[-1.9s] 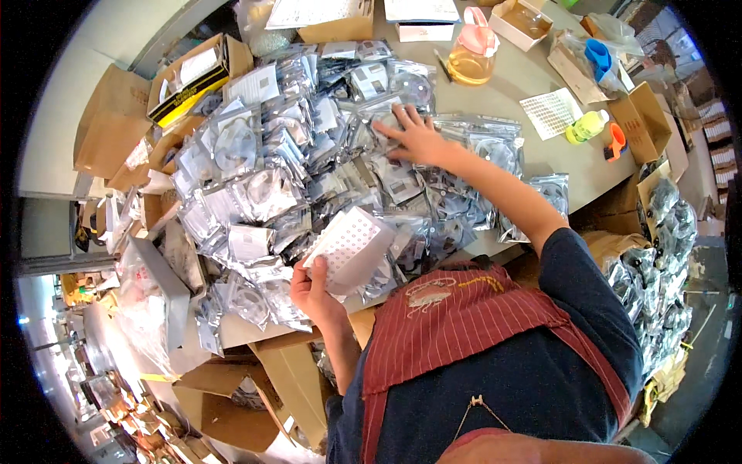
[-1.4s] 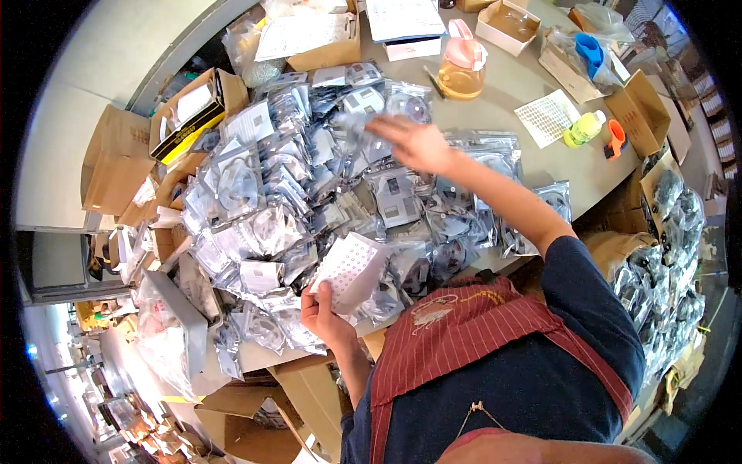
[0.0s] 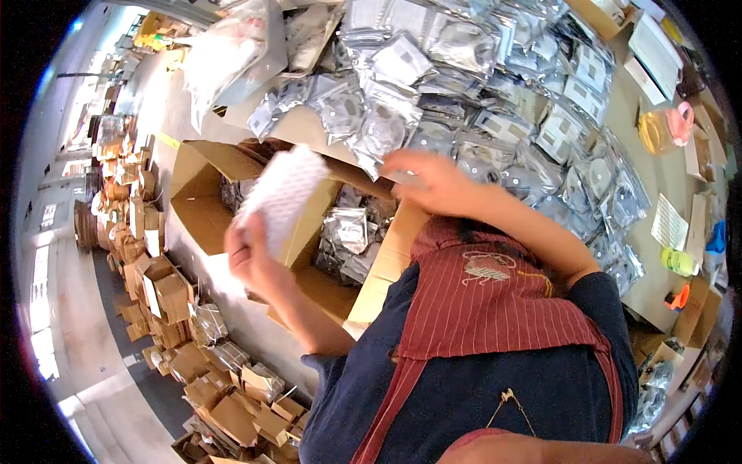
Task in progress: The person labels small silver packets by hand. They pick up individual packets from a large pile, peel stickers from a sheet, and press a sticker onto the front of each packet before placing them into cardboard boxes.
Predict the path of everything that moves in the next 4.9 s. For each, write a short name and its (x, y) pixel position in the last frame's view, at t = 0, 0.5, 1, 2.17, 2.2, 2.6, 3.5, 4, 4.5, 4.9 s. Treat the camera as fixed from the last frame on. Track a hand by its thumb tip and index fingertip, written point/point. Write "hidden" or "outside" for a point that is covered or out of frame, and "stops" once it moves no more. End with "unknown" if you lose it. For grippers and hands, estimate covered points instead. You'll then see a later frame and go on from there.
white sticker sheet: (282, 197) (368, 208) (333, 192) (342, 214) (342, 215) (341, 206) (352, 209) (348, 205) (347, 204) (327, 208)
left hand: (253, 217)/(256, 219) (343, 200)/(340, 204) (335, 203)/(329, 199) (327, 215)/(328, 216) (326, 216)/(327, 216) (321, 207)/(323, 208) (329, 207)/(331, 207) (328, 205)/(329, 204) (327, 206)/(329, 206) (305, 211)/(307, 211)
right hand: (399, 200)/(385, 169) (383, 198)/(378, 172) (356, 185)/(356, 177) (362, 106)/(373, 98) (365, 109)/(377, 103) (399, 129)/(404, 119) (453, 149)/(442, 131) (431, 129)/(437, 112) (400, 132)/(409, 113) (422, 116)/(429, 116)

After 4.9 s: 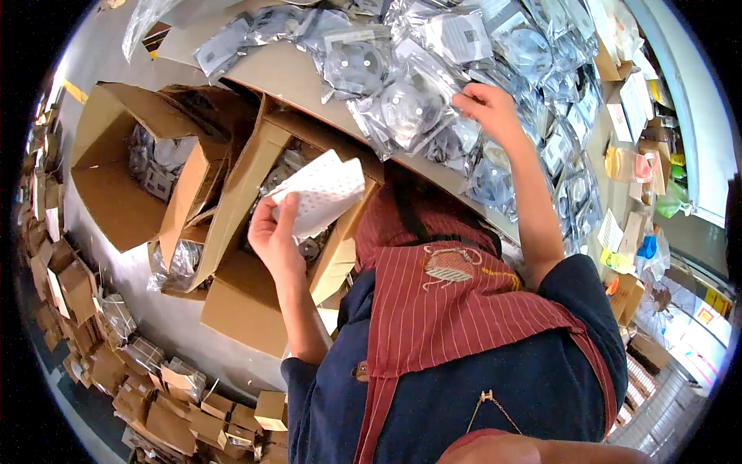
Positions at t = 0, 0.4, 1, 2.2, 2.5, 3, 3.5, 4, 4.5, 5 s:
white sticker sheet: (322, 193) (224, 211) (227, 220) (275, 184) (410, 202) (415, 198) (430, 211) (437, 201) (445, 200) (429, 194)
silver packet: (412, 110) (327, 188) hidden hidden hidden hidden hidden hidden hidden hidden
silver packet: (356, 64) (356, 64) (340, 63) hidden hidden hidden hidden hidden hidden hidden
left hand: (289, 196)/(288, 195) (183, 247)/(184, 235) (185, 260)/(185, 239) (235, 205)/(231, 190) (377, 192)/(369, 189) (419, 213)/(418, 205) (410, 211)/(406, 204) (412, 196)/(406, 189) (423, 195)/(419, 185) (402, 188)/(398, 177)
right hand: (458, 101)/(459, 102) (396, 171)/(383, 157) (354, 96)/(340, 59) (440, 218)/(431, 191) (457, 196)/(456, 177) (437, 198)/(437, 183) (490, 182)/(490, 177) (518, 186)/(523, 187) (526, 197)/(543, 189) (543, 192)/(550, 187)

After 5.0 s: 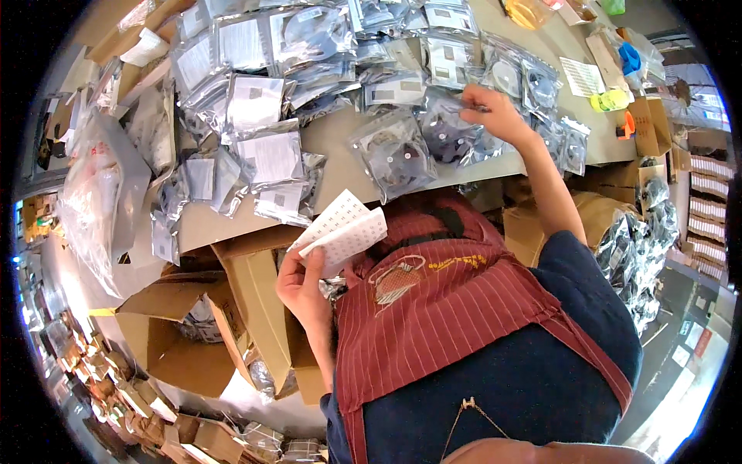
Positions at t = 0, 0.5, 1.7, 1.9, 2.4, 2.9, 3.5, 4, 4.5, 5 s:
white sticker sheet: (344, 232) (309, 230) (373, 219) (370, 224) (401, 219) (376, 207) (372, 206) (362, 208) (361, 204) (349, 208)
silver packet: (450, 128) (408, 183) hidden hidden hidden hidden hidden hidden hidden hidden
silver packet: hidden (485, 134) (485, 134) (485, 134) (485, 134) (466, 137) (476, 135) stops
left hand: (317, 250)/(311, 242) (280, 258)/(277, 249) (365, 229)/(364, 218) (377, 232)/(379, 222) (374, 234)/(374, 223) (345, 225)/(340, 209) (341, 220)/(337, 207) (334, 223)/(327, 209) (333, 220)/(326, 206) (320, 224)/(315, 211)
right hand: (465, 115)/(469, 103) (418, 152)/(419, 141) (370, 211)/(360, 200) (376, 218)/(361, 207) (407, 180)/(400, 169) (455, 168)/(457, 164) (484, 123)/(491, 119) (548, 82)/(551, 75) (545, 93)/(555, 93) (545, 88)/(555, 97)

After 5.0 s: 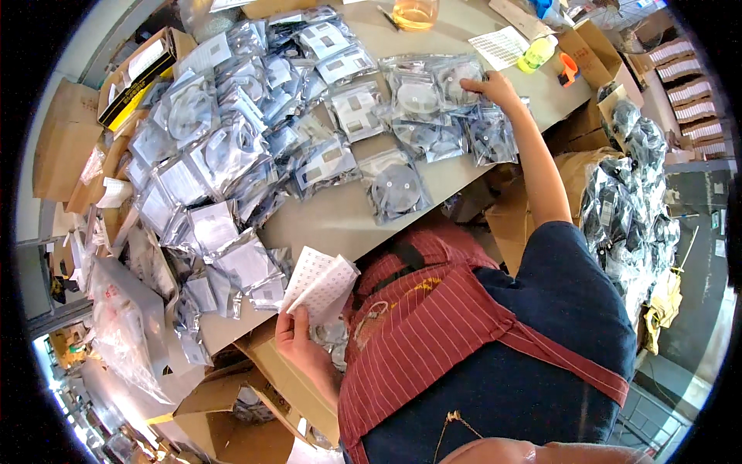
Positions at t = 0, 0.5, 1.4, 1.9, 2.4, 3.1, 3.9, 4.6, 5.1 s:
white sticker sheet: (320, 285) (274, 300) (208, 394) (270, 322) (357, 254) (434, 198) (449, 164) (390, 170) (391, 174)
silver packet: (397, 188) (397, 188) (308, 239) hidden hidden hidden hidden hidden hidden
silver packet: (458, 84) (385, 210) (314, 265) hidden hidden hidden hidden hidden hidden
left hand: (300, 308)/(294, 298) (254, 332)/(255, 326) (219, 434)/(211, 424) (262, 353)/(257, 350) (342, 281)/(337, 268) (415, 209)/(416, 197) (428, 174)/(436, 163) (364, 170)/(361, 161) (365, 174)/(358, 164)
right hand: (464, 83)/(480, 84) (407, 206)/(411, 187) (347, 265)/(350, 241) (302, 273)/(295, 269) (372, 248)/(349, 230) (450, 195)/(443, 181) (475, 156)/(475, 146) (528, 132)/(528, 129) (499, 146)/(496, 138)

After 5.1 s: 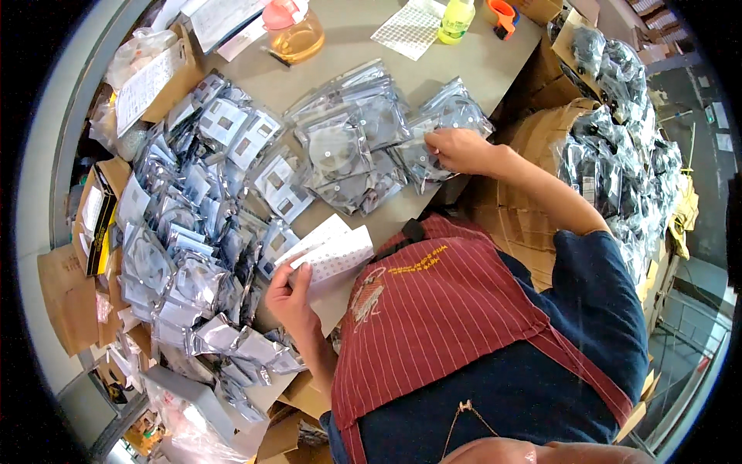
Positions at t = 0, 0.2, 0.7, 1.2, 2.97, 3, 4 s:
silver packet: (460, 111) (460, 111) (460, 111) (460, 111) (460, 111) (460, 111) (453, 180)
right hand: (443, 153)/(437, 145) (444, 148)/(434, 139) (383, 112)/(377, 106) (406, 104)/(399, 97) (445, 124)/(436, 85) (449, 121)/(439, 79) (443, 151)/(437, 138)

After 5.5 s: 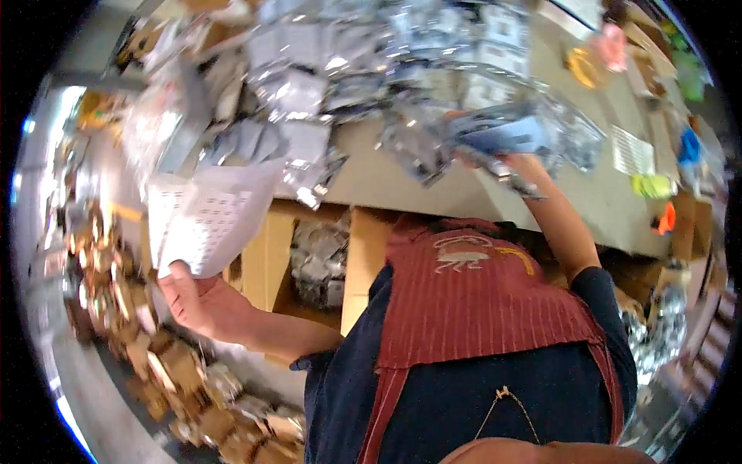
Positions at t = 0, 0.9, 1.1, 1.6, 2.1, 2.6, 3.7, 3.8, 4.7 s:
white sticker sheet: (209, 218) (352, 175) (400, 181) (458, 212) (460, 198) (443, 175) (443, 168) (445, 167) (475, 168)
left hand: (176, 265)/(183, 258) (338, 185)/(335, 181) (380, 187)/(380, 176) (428, 209)/(439, 197) (437, 191)/(448, 178) (415, 154)/(413, 146) (414, 144)/(414, 138) (414, 144)/(414, 137) (451, 163)/(453, 155)
right hand: (482, 127)/(461, 117) (382, 178)/(372, 157) (423, 167)/(417, 145) (470, 196)/(463, 180) (476, 184)/(476, 174) (547, 131)/(547, 132) (583, 145)/(584, 138) (590, 149)/(589, 139) (526, 143)/(529, 128)

